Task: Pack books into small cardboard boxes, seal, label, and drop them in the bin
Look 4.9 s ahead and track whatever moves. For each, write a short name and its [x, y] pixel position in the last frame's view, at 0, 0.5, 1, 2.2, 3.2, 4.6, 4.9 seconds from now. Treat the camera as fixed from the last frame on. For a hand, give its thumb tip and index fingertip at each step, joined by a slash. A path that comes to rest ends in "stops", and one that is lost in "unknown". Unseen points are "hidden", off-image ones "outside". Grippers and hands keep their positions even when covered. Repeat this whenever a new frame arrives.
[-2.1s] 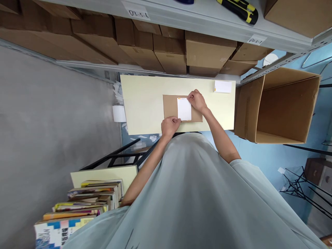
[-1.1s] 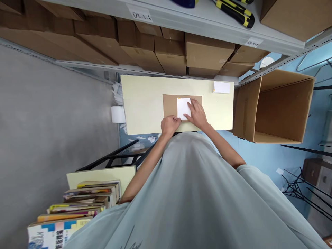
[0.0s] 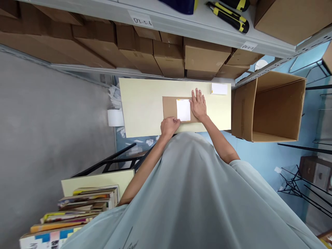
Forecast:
left hand: [178, 120]/[179, 123] [178, 120]/[179, 123] [178, 120]/[179, 122] [178, 119]/[177, 124] [179, 120]/[177, 124] [180, 109]/[178, 101] [181, 112]/[180, 101]
right hand: [189, 100]/[192, 90] [189, 102]/[191, 95] [176, 107]/[183, 94] [176, 110]/[176, 99] [183, 120]/[182, 107] [183, 113]/[185, 100] [182, 113]/[185, 101]

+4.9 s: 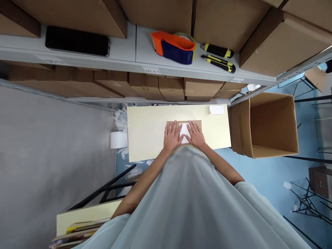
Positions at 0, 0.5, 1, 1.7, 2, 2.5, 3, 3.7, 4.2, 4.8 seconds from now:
small taped cardboard box: [184, 132] [184, 132] [184, 132] [184, 133] [184, 131] [185, 134] [203, 138] [226, 143] [233, 144] [232, 146]
white shipping label: [184, 133] [184, 133] [184, 133] [185, 132] [186, 126] [197, 127] [211, 128] [228, 133] [234, 134] [234, 135]
left hand: [184, 134]/[182, 124] [181, 134]/[180, 124] [180, 134]/[180, 124] [172, 143]/[168, 136] [174, 142]/[168, 132] [170, 134]/[167, 129] [186, 139]/[183, 131] [214, 146]/[206, 137] [222, 150]/[214, 142] [221, 150]/[213, 143]
right hand: [185, 135]/[187, 124] [184, 135]/[185, 124] [181, 137]/[184, 124] [195, 148]/[200, 135] [198, 141]/[200, 132] [203, 134]/[201, 134] [219, 153]/[221, 149] [240, 153]/[238, 149] [248, 152]/[246, 147] [248, 154]/[245, 149]

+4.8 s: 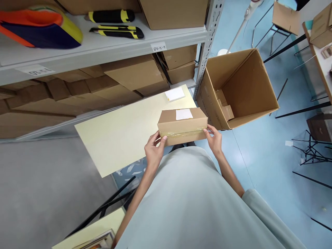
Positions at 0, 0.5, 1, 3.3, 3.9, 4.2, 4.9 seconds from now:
small taped cardboard box: [183, 127] [177, 125] [200, 125] [223, 94] [232, 80] hidden hidden
white shipping label: [184, 114] [180, 114] [206, 116] hidden hidden hidden hidden
left hand: [166, 136]/[163, 130] [161, 135]/[157, 130] [179, 128]/[176, 122] [220, 90]/[221, 90] [226, 88]/[227, 87] [189, 111]/[191, 111] outside
right hand: [204, 129]/[204, 125] [200, 129]/[200, 125] [219, 143]/[220, 137] [224, 98]/[223, 100] [234, 88]/[229, 91] [207, 100]/[202, 101] outside/[62, 234]

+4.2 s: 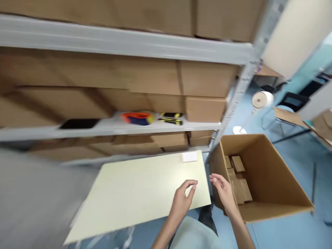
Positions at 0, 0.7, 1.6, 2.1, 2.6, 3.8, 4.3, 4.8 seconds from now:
small pink paperback book: hidden hidden hidden hidden hidden hidden outside [100, 211]
right hand: [214, 177]/[211, 175] outside unknown

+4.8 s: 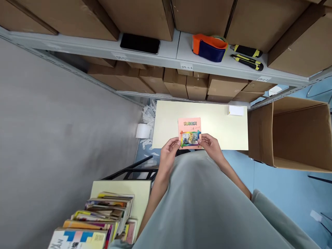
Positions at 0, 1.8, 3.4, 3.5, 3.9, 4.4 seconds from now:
small pink paperback book: [189, 133] [182, 147] [179, 147] [181, 147] [187, 142] [188, 139]
left hand: [180, 141]/[180, 139] [176, 149]/[185, 141] [170, 150]/[174, 139] [171, 150]/[174, 138] [166, 144]/[173, 130] [166, 139]/[173, 127]
right hand: [197, 140]/[196, 139] [185, 157]/[183, 147] [194, 164]/[194, 155] [196, 163]/[194, 155] [208, 149]/[204, 151] [210, 144]/[208, 146]

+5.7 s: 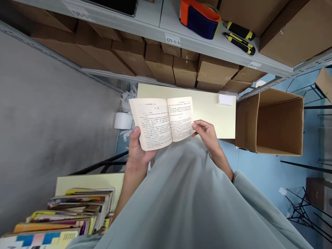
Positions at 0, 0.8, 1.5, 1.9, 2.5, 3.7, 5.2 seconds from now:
small pink paperback book: [164, 123] [170, 118] [173, 117] [173, 115] [171, 115] [176, 121] [169, 121]
left hand: [138, 124]/[152, 112] [149, 117]/[160, 107] [155, 115]/[161, 103] [156, 114]/[162, 104] [154, 116]/[158, 103] [156, 124]/[165, 115] [142, 124]/[152, 110]
right hand: [192, 124]/[190, 128] [194, 120]/[193, 124] [196, 119]/[194, 123] [197, 119]/[195, 122] [196, 119]/[194, 123] [194, 125]/[193, 127] [198, 122]/[197, 127]

